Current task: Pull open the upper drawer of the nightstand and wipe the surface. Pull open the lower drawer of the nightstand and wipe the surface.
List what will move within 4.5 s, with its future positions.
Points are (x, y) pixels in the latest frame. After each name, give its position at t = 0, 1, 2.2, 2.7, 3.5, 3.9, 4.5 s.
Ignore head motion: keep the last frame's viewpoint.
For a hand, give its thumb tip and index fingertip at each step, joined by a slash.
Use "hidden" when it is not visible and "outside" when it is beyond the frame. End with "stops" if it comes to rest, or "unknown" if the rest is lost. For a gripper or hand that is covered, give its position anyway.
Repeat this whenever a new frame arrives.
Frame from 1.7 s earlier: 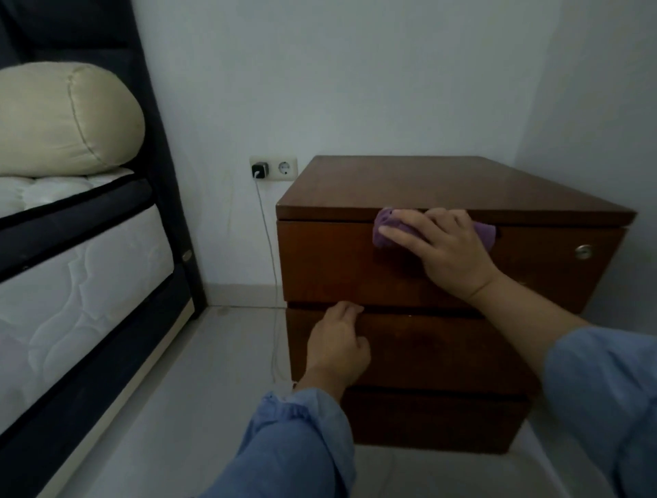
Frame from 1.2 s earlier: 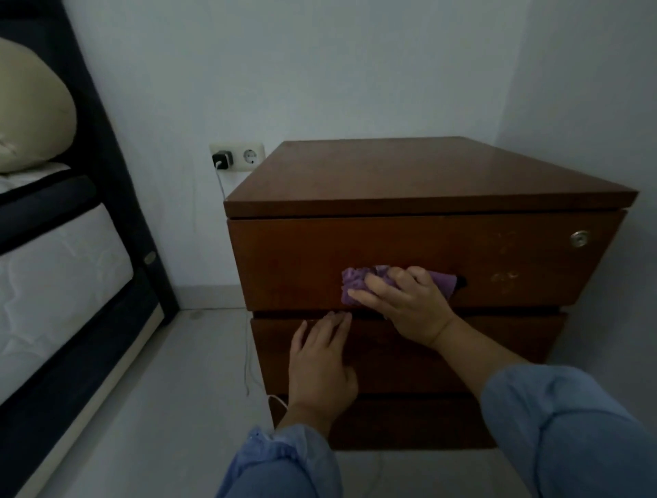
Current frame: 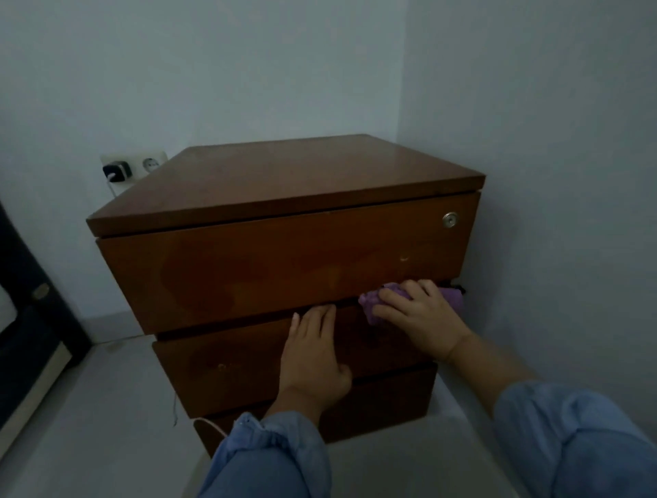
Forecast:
purple cleaning cloth: (398, 301) (441, 280) (427, 339) (370, 339) (398, 367) (405, 348) (429, 332)
wooden drawer (middle): (313, 357) (313, 357) (313, 357) (320, 352) (325, 378) (322, 385) (320, 375)
left hand: (349, 355)/(335, 294) (393, 350)/(378, 288) (310, 368)/(296, 309) (265, 358)/(241, 308) (276, 342)/(246, 312) (291, 356)/(262, 308) (321, 378)/(289, 308)
right hand: (396, 315)/(373, 301) (457, 290)/(439, 270) (419, 329)/(425, 292) (370, 339)/(374, 291) (376, 332)/(371, 289) (402, 311)/(396, 294) (444, 311)/(450, 283)

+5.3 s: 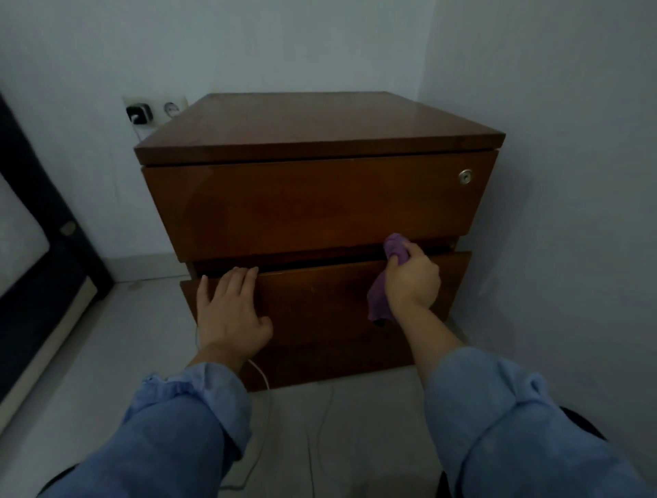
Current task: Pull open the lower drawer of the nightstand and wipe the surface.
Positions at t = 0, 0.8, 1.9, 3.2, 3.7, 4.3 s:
purple cleaning cloth: (386, 279) (353, 287) (187, 308) (211, 267) (229, 348) (254, 279)
wooden drawer (middle): (326, 306) (325, 308) (323, 311) (328, 292) (321, 293) (321, 293)
left hand: (268, 310)/(253, 260) (228, 314)/(203, 265) (177, 310)/(191, 312) (177, 305)/(197, 290) (177, 309)/(197, 297) (213, 311)/(212, 302)
right hand: (398, 252)/(407, 239) (362, 259)/(372, 240) (192, 294)/(172, 275) (227, 282)/(211, 249) (262, 360)/(223, 341) (258, 280)/(254, 280)

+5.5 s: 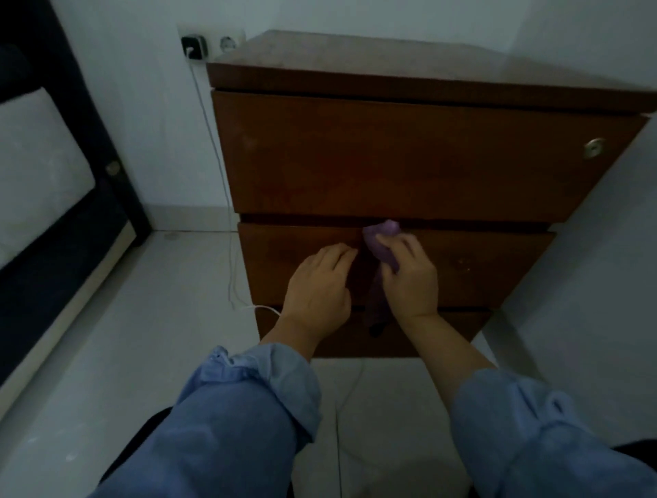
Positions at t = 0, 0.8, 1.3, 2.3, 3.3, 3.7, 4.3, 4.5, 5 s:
purple cleaning cloth: (381, 252) (373, 322) (392, 282) (398, 306) (418, 316) (461, 274) (443, 319) (452, 311) (479, 285)
left hand: (344, 283)/(356, 243) (346, 348)/(351, 308) (363, 351)/(364, 307) (378, 349)/(374, 304) (400, 350)/(388, 304) (419, 349)/(411, 306) (428, 349)/(416, 305) (426, 351)/(414, 305) (442, 342)/(432, 302)
right hand: (386, 259)/(380, 234) (379, 322)/(360, 310) (398, 286)/(387, 268) (405, 310)/(395, 297) (426, 317)/(413, 305) (468, 279)/(465, 258) (451, 322)/(438, 306) (458, 316)/(446, 296) (484, 290)/(475, 275)

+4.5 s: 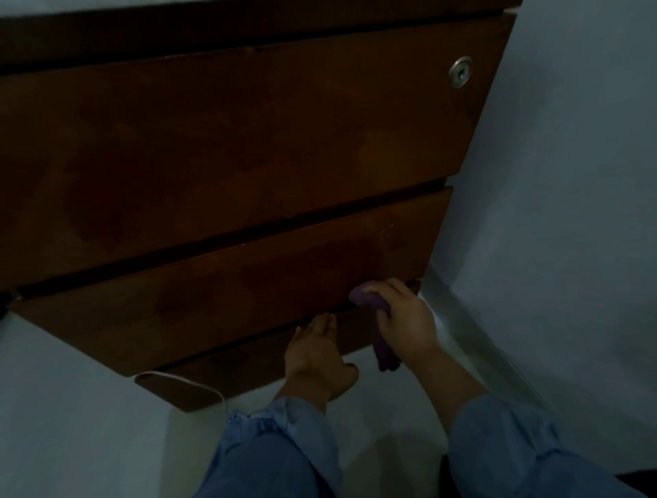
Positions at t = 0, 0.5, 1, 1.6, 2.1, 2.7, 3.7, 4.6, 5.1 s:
purple cleaning cloth: (372, 303) (392, 266) (419, 264) (422, 284) (408, 365) (357, 388) (365, 387) (416, 308) (396, 304)
wooden drawer (bottom): (275, 354) (275, 354) (275, 354) (275, 354) (275, 354) (288, 351) (288, 365) (280, 372) (284, 370)
left hand: (355, 358)/(333, 305) (370, 341)/(352, 294) (373, 344)/(350, 298) (372, 340)/(350, 297) (324, 358)/(307, 311) (252, 387)/(217, 339) (248, 360)/(224, 345) (348, 371)/(320, 318) (351, 385)/(321, 320)
right hand: (380, 306)/(362, 287) (398, 270)/(385, 255) (428, 274)/(411, 253) (429, 279)/(418, 265) (391, 334)/(388, 304) (346, 355)/(343, 300) (348, 343)/(342, 300) (428, 291)/(425, 273) (395, 334)/(385, 292)

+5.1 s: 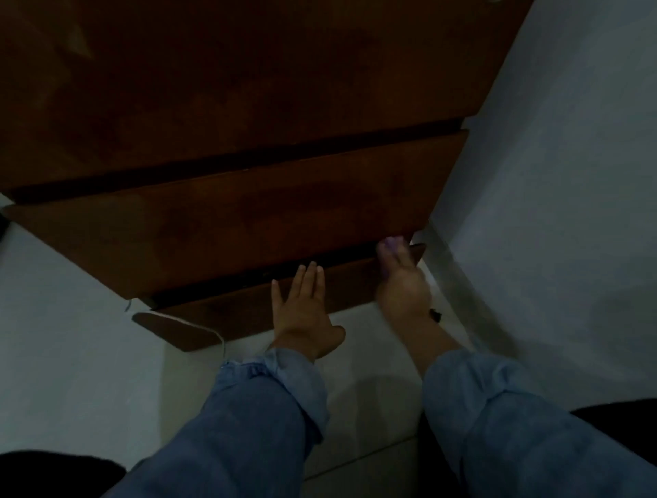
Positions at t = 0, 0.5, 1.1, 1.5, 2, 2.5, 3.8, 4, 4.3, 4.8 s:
purple cleaning cloth: (392, 253) (355, 290) (295, 307) (236, 339) (190, 331) (173, 365) (344, 279) (349, 283) (379, 296) (353, 293)
wooden drawer (bottom): (279, 303) (287, 301) (274, 307) (275, 307) (262, 311) (271, 310) (280, 286) stops
left hand: (342, 323)/(318, 262) (257, 338)/(236, 278) (208, 337)/(178, 291) (203, 350)/(167, 298) (169, 344)/(147, 310) (127, 345)/(137, 333) (280, 327)/(282, 281) (282, 330)/(283, 283) (297, 323)/(304, 278) (278, 311)/(304, 277)
right hand: (389, 281)/(383, 240) (364, 290)/(354, 248) (304, 314)/(282, 268) (246, 324)/(235, 274) (193, 335)/(178, 291) (151, 338)/(130, 325) (360, 263)/(354, 258) (359, 265)/(359, 265) (386, 294)/(395, 281) (366, 280)/(385, 284)

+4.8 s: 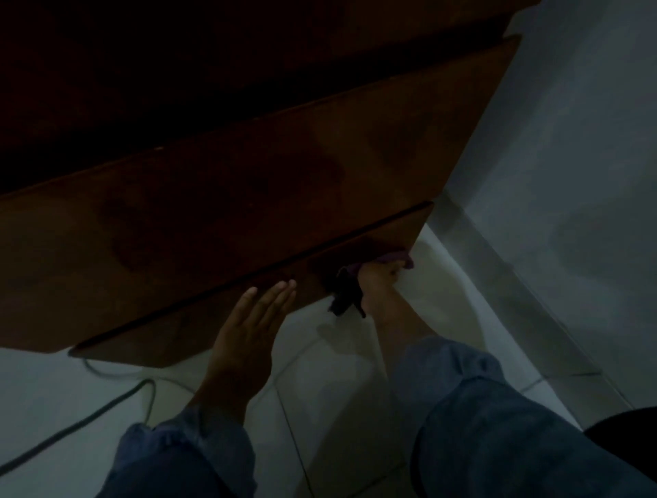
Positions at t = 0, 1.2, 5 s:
purple cleaning cloth: (354, 282) (315, 265) (133, 375)
left hand: (266, 328)/(293, 282) (225, 360)/(242, 309) (36, 386)/(83, 356)
right hand: (368, 266)/(390, 265) (332, 261)/(321, 259) (133, 371)/(140, 358)

